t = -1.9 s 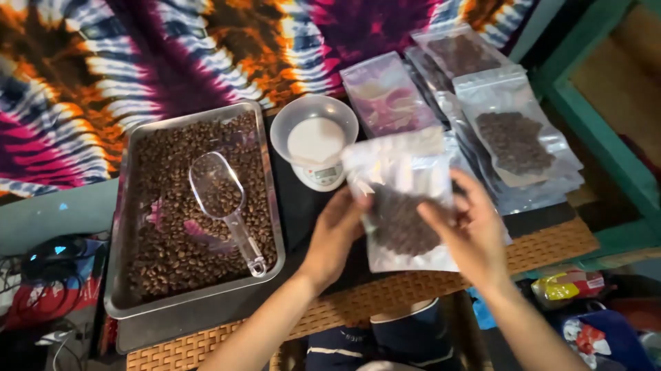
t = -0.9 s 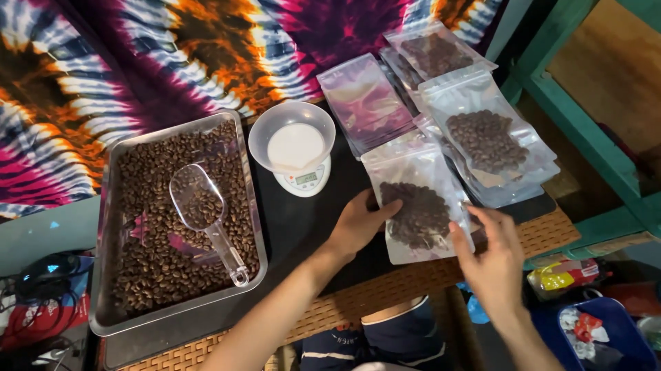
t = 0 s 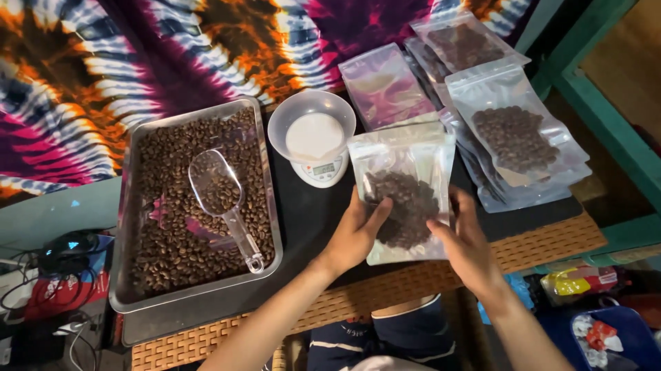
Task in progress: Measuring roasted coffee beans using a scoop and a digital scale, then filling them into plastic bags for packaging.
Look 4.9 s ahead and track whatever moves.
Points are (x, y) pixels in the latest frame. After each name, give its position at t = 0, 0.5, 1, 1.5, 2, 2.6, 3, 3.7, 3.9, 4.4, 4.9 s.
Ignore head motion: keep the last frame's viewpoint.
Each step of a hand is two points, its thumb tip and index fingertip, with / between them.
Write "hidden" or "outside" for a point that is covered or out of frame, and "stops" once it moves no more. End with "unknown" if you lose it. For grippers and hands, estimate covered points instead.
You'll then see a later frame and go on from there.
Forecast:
clear pouches filled with coffee beans: (403, 198) (396, 195) (403, 184) (484, 8) (467, 16) (464, 19) stops
left hand: (396, 197)/(389, 177) (396, 216)/(354, 167) (407, 181)/(381, 162) outside/(466, 10) (461, 11)/(437, 25) (451, 15)/(419, 28) (445, 15)/(429, 22) (447, 23)/(413, 40) (464, 38)/(420, 43) (471, 27)/(416, 42) (363, 42)/(343, 21)
right hand: (430, 225)/(443, 189) (397, 219)/(421, 165) (391, 212)/(410, 166) (502, 1)/(506, 0) (478, 4)/outside outside/(481, 16) outside/(481, 13) outside/(499, 31) (515, 59)/(545, 47) (495, 136)/(517, 97) (416, 168)/(413, 138)

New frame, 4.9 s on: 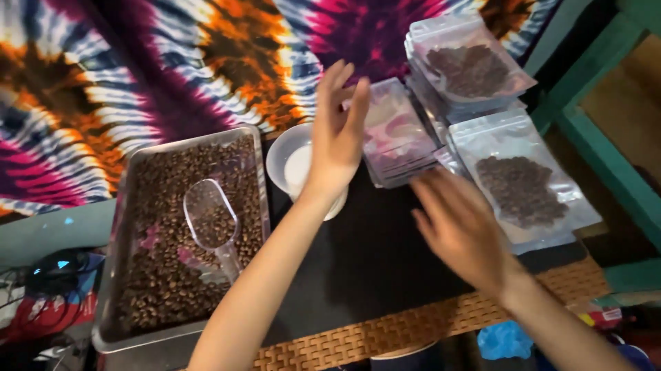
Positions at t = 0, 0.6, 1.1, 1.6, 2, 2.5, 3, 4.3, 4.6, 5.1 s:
clear plastic scoop: (218, 235) (218, 235) (218, 235) (218, 235) (218, 235) (218, 235) (231, 234) (233, 246) (223, 212) (222, 228)
metal tray of coffee beans: (186, 237) (186, 237) (186, 237) (186, 237) (186, 237) (197, 231) (215, 225) (167, 241) stops
left hand: (363, 89)/(344, 65) (348, 235)/(353, 228) (332, 219)/(337, 221) (353, 244)/(351, 239) (125, 216)/(133, 205) (127, 278)/(115, 269) (162, 197)/(143, 179) (149, 208)/(169, 190) (130, 217)/(167, 202) (139, 214)/(199, 197)
right hand: (415, 211)/(412, 182) (382, 171)/(375, 155) (370, 173)/(363, 162) (350, 203)/(364, 156) (345, 193)/(357, 160) (261, 317)/(236, 285) (231, 312)/(229, 284) (256, 293)/(245, 288) (242, 276)/(237, 264) (234, 212)/(227, 197)

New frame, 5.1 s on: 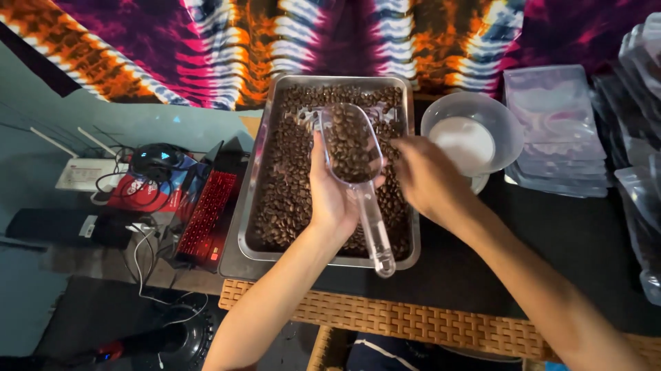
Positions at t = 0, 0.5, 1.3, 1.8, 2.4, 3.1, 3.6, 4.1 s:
clear plastic scoop: (358, 173) (369, 185) (376, 197) (381, 199) (380, 199) (382, 199) (359, 185) (337, 167)
left hand: (319, 132)/(366, 135) (333, 138)/(380, 144) (338, 153)/(386, 159) (346, 152)/(391, 164) (344, 148)/(384, 162) (340, 150)/(385, 160) (313, 138)/(363, 141) (293, 127)/(336, 130)
right hand: (393, 162)/(386, 144) (355, 185)/(369, 156) (382, 62)/(375, 91) (354, 83)/(350, 112) (349, 134)/(349, 136) (355, 141)/(341, 142) (400, 115)/(386, 94) (347, 201)/(344, 187)

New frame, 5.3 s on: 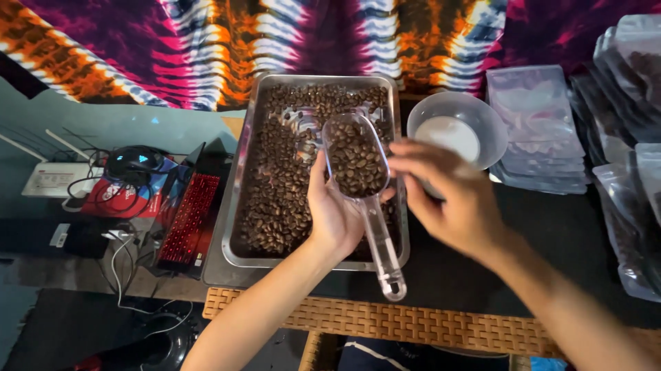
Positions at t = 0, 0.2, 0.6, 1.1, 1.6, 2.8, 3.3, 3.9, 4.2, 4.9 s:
clear plastic scoop: (365, 185) (387, 189) (484, 186) (584, 136) (572, 133) (579, 135) (581, 135) (581, 136) (587, 134) (581, 134)
left hand: (322, 151)/(371, 147) (341, 157)/(391, 138) (432, 195)/(423, 155) (421, 262)/(418, 247) (430, 253)/(409, 245) (434, 255)/(410, 245) (435, 253)/(426, 231) (425, 224)/(419, 204) stops
right hand: (405, 175)/(391, 165) (383, 257)/(421, 180) (461, 207)/(500, 157) (551, 148)/(597, 114) (543, 143)/(579, 111) (550, 143)/(592, 112) (550, 145)/(590, 112) (550, 145)/(590, 111) (551, 143)/(593, 110) (561, 140)/(592, 112)

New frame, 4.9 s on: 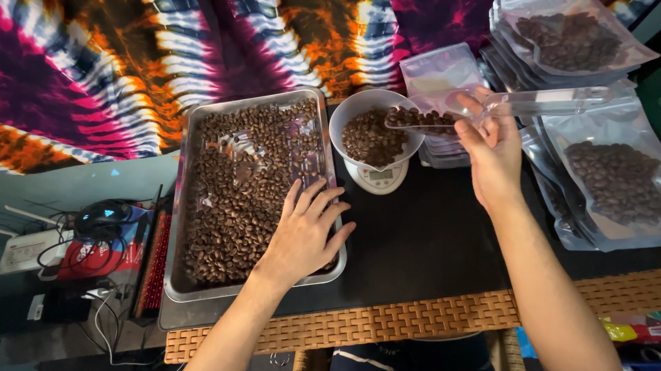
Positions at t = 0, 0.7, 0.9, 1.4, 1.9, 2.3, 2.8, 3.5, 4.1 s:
clear plastic scoop: (474, 110) (472, 109) (470, 110) (473, 109) (471, 111) (468, 115) (487, 106) (481, 109) (466, 114)
right hand: (458, 120)/(480, 88) (486, 112)/(480, 92) (490, 111)/(480, 101) (486, 112)/(481, 93) (473, 117)/(479, 91) (457, 124)/(473, 95) (474, 115)/(493, 88) (475, 117)/(487, 89) (454, 126)/(468, 92)

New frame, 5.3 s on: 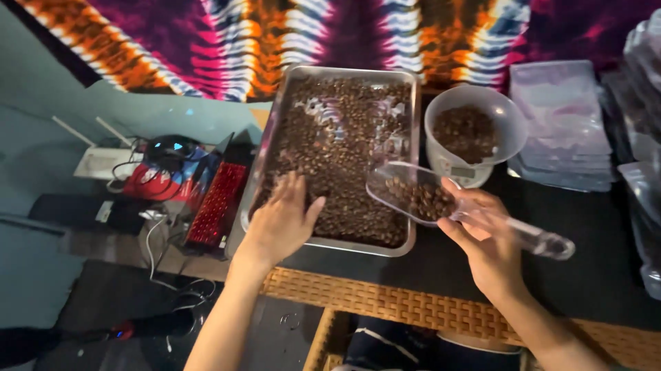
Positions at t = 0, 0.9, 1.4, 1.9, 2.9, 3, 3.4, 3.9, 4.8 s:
clear plastic scoop: (447, 205) (407, 206) (391, 169) (330, 101) (346, 159) (340, 143) (323, 162) (317, 206) (349, 167)
left hand: (328, 200)/(303, 177) (264, 152)/(265, 136) (265, 151)/(269, 141) (269, 146)/(271, 138) (265, 150)/(271, 139) (259, 149)/(272, 140) (251, 140)/(269, 140) (254, 142)/(279, 147) (264, 149)/(272, 142)
right hand: (438, 223)/(455, 197) (448, 250)/(411, 201) (438, 197)/(401, 176) (337, 127)/(333, 107) (381, 176)/(366, 166) (366, 161)/(355, 147) (348, 178)/(334, 171) (357, 214)/(336, 205) (376, 181)/(363, 172)

